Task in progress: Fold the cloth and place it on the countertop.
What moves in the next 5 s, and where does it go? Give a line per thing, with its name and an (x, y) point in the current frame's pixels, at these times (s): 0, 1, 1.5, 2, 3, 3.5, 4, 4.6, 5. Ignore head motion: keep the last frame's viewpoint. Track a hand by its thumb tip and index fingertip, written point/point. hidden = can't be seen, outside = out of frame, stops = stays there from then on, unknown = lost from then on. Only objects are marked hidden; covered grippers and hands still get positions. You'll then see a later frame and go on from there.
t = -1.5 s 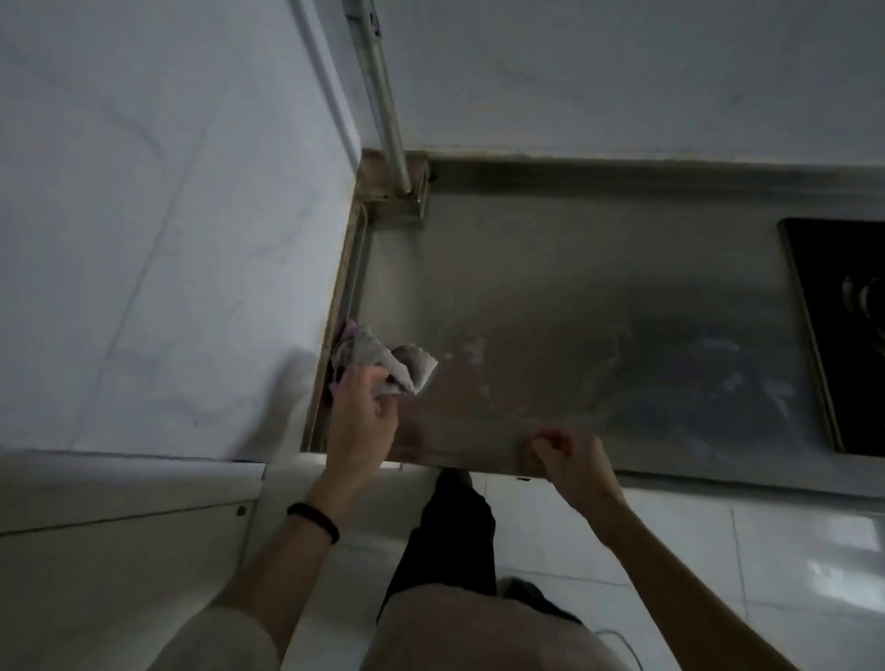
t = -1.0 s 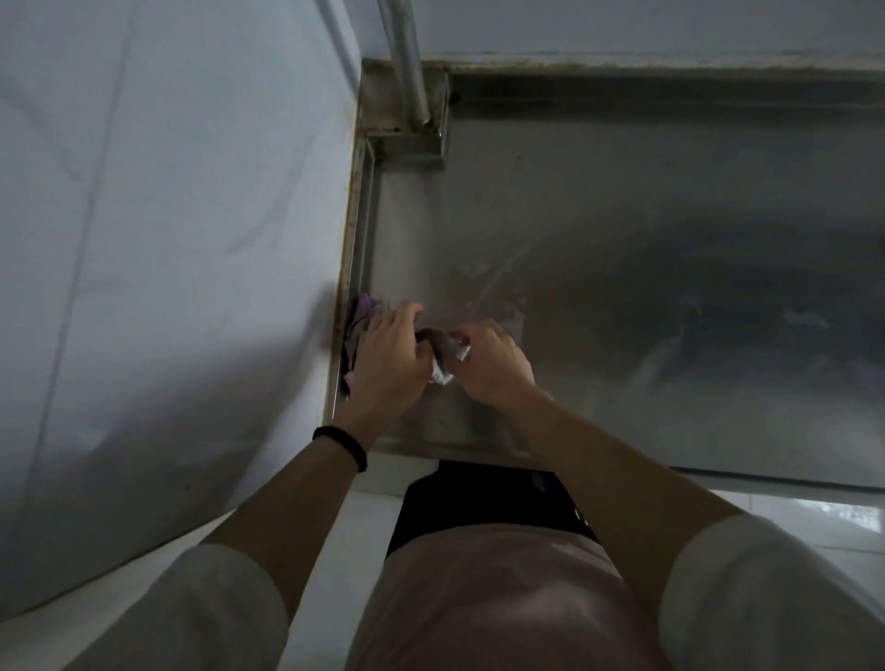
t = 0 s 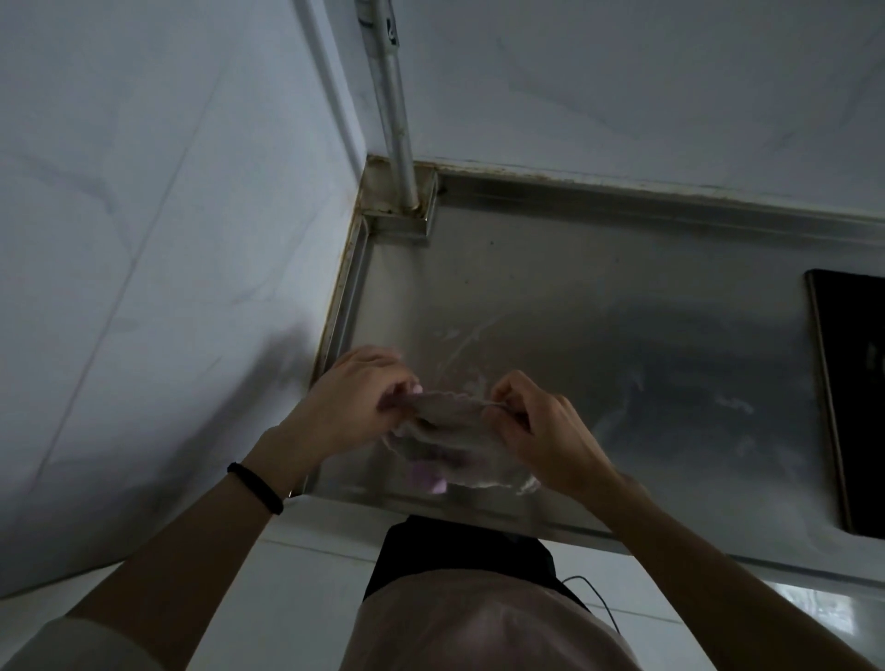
pink and grey cloth: (456, 440) (477, 377) (471, 364) (470, 369) (480, 430) (482, 418) (491, 397) (493, 389) (501, 394)
left hand: (420, 402)/(403, 402) (403, 314)/(417, 315) (417, 350)/(412, 324) (394, 411)/(385, 412) (408, 448)/(413, 440) (412, 415)/(420, 408) (423, 407)/(429, 375) (407, 341)/(411, 344) (431, 392)/(428, 351)
right hand: (486, 407)/(497, 409) (571, 347)/(576, 361) (521, 377)/(518, 369) (517, 435)/(518, 443) (529, 518)/(530, 541) (513, 490)/(521, 481) (559, 427)/(555, 425) (590, 372)/(587, 381) (553, 411)/(581, 371)

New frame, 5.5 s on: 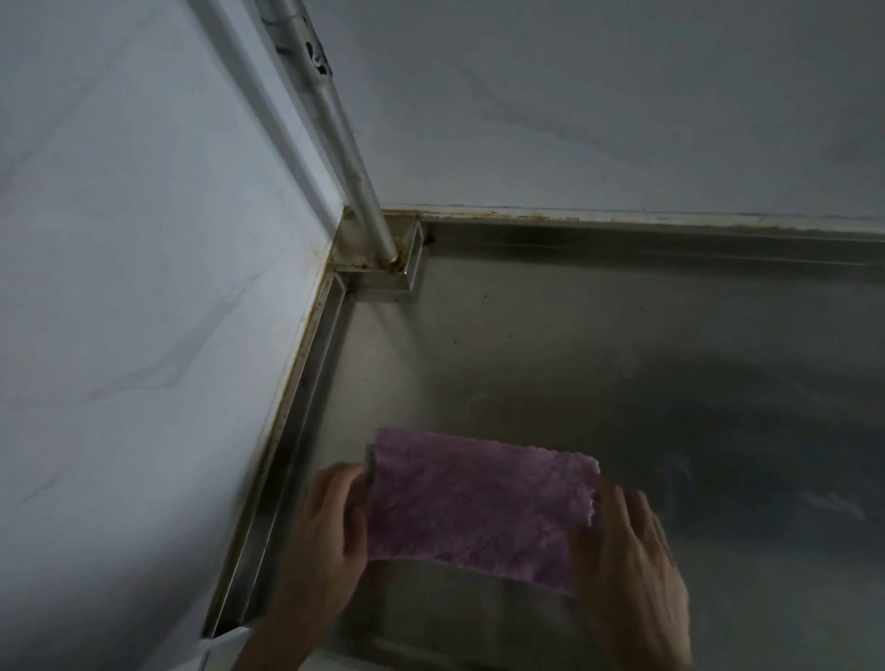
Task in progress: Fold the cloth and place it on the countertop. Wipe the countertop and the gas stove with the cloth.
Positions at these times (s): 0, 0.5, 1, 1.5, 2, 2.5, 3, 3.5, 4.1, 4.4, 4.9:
pink and grey cloth: (481, 508) (467, 504) (410, 498) (409, 465) (386, 342) (394, 553) (469, 442) (491, 288) (474, 540) (507, 333) (508, 402)
left hand: (365, 521)/(361, 474) (374, 515)/(360, 459) (354, 503)/(343, 451) (339, 491)/(332, 457) (304, 482)/(296, 428) (362, 431)/(353, 382) (387, 442)/(378, 395) stops
right hand: (566, 533)/(579, 483) (522, 537)/(576, 496) (435, 500)/(448, 464) (374, 487)/(377, 435) (354, 352)/(362, 311) (348, 587)/(357, 520) (435, 469)/(437, 410) (461, 297)/(468, 261) (431, 577)/(426, 502) (477, 349)/(477, 309) (471, 422)/(476, 373)

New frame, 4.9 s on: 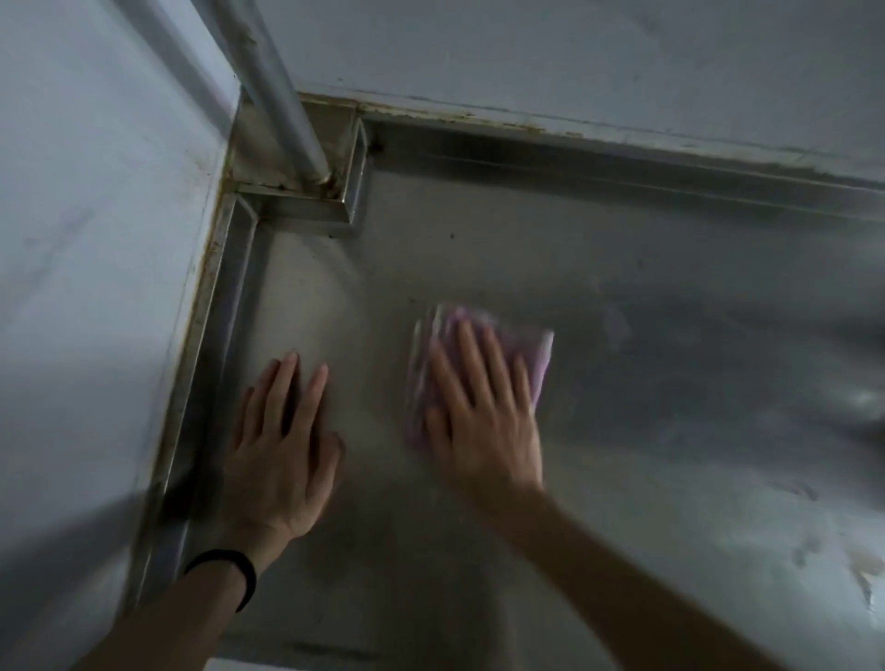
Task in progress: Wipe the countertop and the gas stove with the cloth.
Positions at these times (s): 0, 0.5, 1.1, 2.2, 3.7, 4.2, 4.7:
pink and grey cloth: (478, 380) (498, 455) (520, 356) (575, 350) (605, 426) (663, 308) (680, 429)
left hand: (329, 429)/(313, 366) (327, 430)/(312, 366) (331, 430)/(313, 367) (477, 399)/(468, 335) (484, 399)/(469, 339) (484, 398)/(470, 336) (576, 383)/(563, 326)
right hand: (434, 404)/(440, 344) (455, 480)/(450, 418) (479, 377)/(492, 321) (531, 374)/(539, 314) (561, 464)/(550, 400) (626, 328)/(626, 270) (638, 460)/(635, 394)

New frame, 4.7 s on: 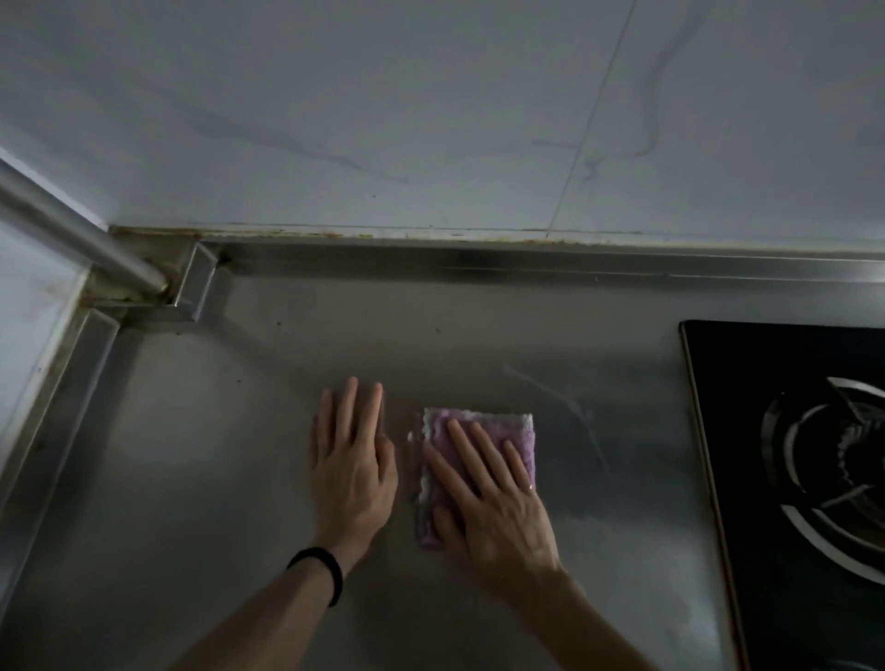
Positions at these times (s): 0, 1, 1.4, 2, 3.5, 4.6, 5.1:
pink and grey cloth: (477, 477) (497, 633) (511, 489) (514, 659) outside outside (614, 383)
left hand: (379, 441)/(371, 390) (384, 442)/(372, 390) (386, 442)/(371, 388) (384, 440)/(372, 385) (464, 454)/(461, 390) (504, 442)/(499, 383) (504, 440)/(498, 385)
right hand: (439, 512)/(434, 447) outside/(443, 602) (473, 518)/(469, 456) outside/(459, 640) outside/(609, 657) outside/(571, 644) (580, 408)/(576, 352)

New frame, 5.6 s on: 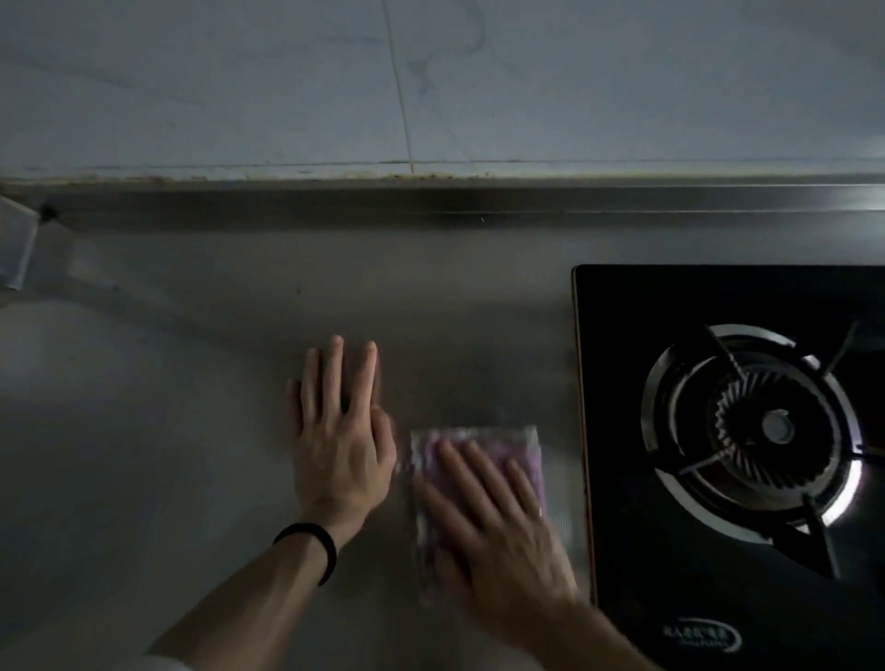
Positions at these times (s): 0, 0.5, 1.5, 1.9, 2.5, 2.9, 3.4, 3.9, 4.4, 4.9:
pink and grey cloth: (478, 508) (493, 262) (478, 534) (510, 495) outside (535, 506) (548, 644) (533, 401) (545, 563) (603, 623)
left hand: (368, 414)/(361, 347) (368, 410)/(360, 346) (369, 412)/(363, 346) (371, 411)/(364, 346) (371, 411)/(365, 348) (368, 411)/(363, 348) (370, 412)/(364, 347) (366, 410)/(363, 347) (366, 411)/(361, 347) (488, 441)/(486, 367)
right hand: (436, 552)/(420, 478) (456, 281)/(457, 226) (424, 566)/(423, 499) (460, 519)/(475, 453) outside/(509, 665) (496, 536)/(501, 466) outside/(512, 601) (497, 428)/(509, 359) (507, 593)/(517, 518) (571, 655)/(590, 576)

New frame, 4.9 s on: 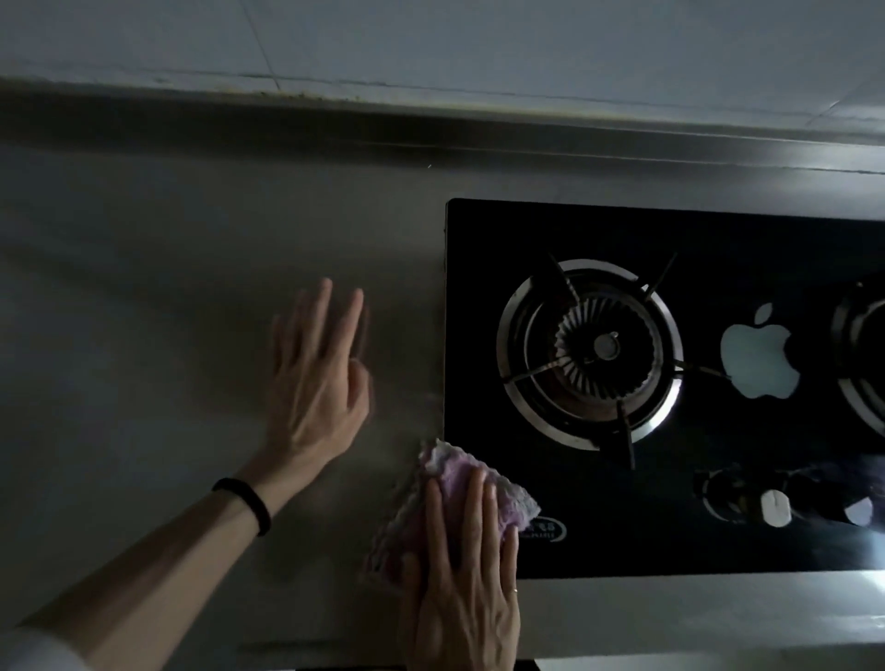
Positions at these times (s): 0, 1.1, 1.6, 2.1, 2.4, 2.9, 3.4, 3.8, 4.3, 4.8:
pink and grey cloth: (448, 523) (464, 479) (465, 372) (612, 526) (642, 499) (649, 488) (738, 404) (728, 273) (579, 220) (611, 215)
left hand: (350, 362)/(349, 291) (378, 354)/(374, 291) (376, 353)/(374, 290) (378, 354)/(375, 291) (379, 353)/(376, 292) (381, 354)/(380, 291) (382, 353)/(382, 291) (383, 356)/(375, 294) stops
right hand: (415, 551)/(442, 485) (432, 511)/(447, 443) (436, 392)/(453, 332) (586, 557)/(596, 490) (612, 509)/(648, 462) (619, 484)/(686, 435) (651, 429)/(747, 350) (709, 275)/(724, 216) (573, 238)/(544, 183) (598, 222)/(577, 173)

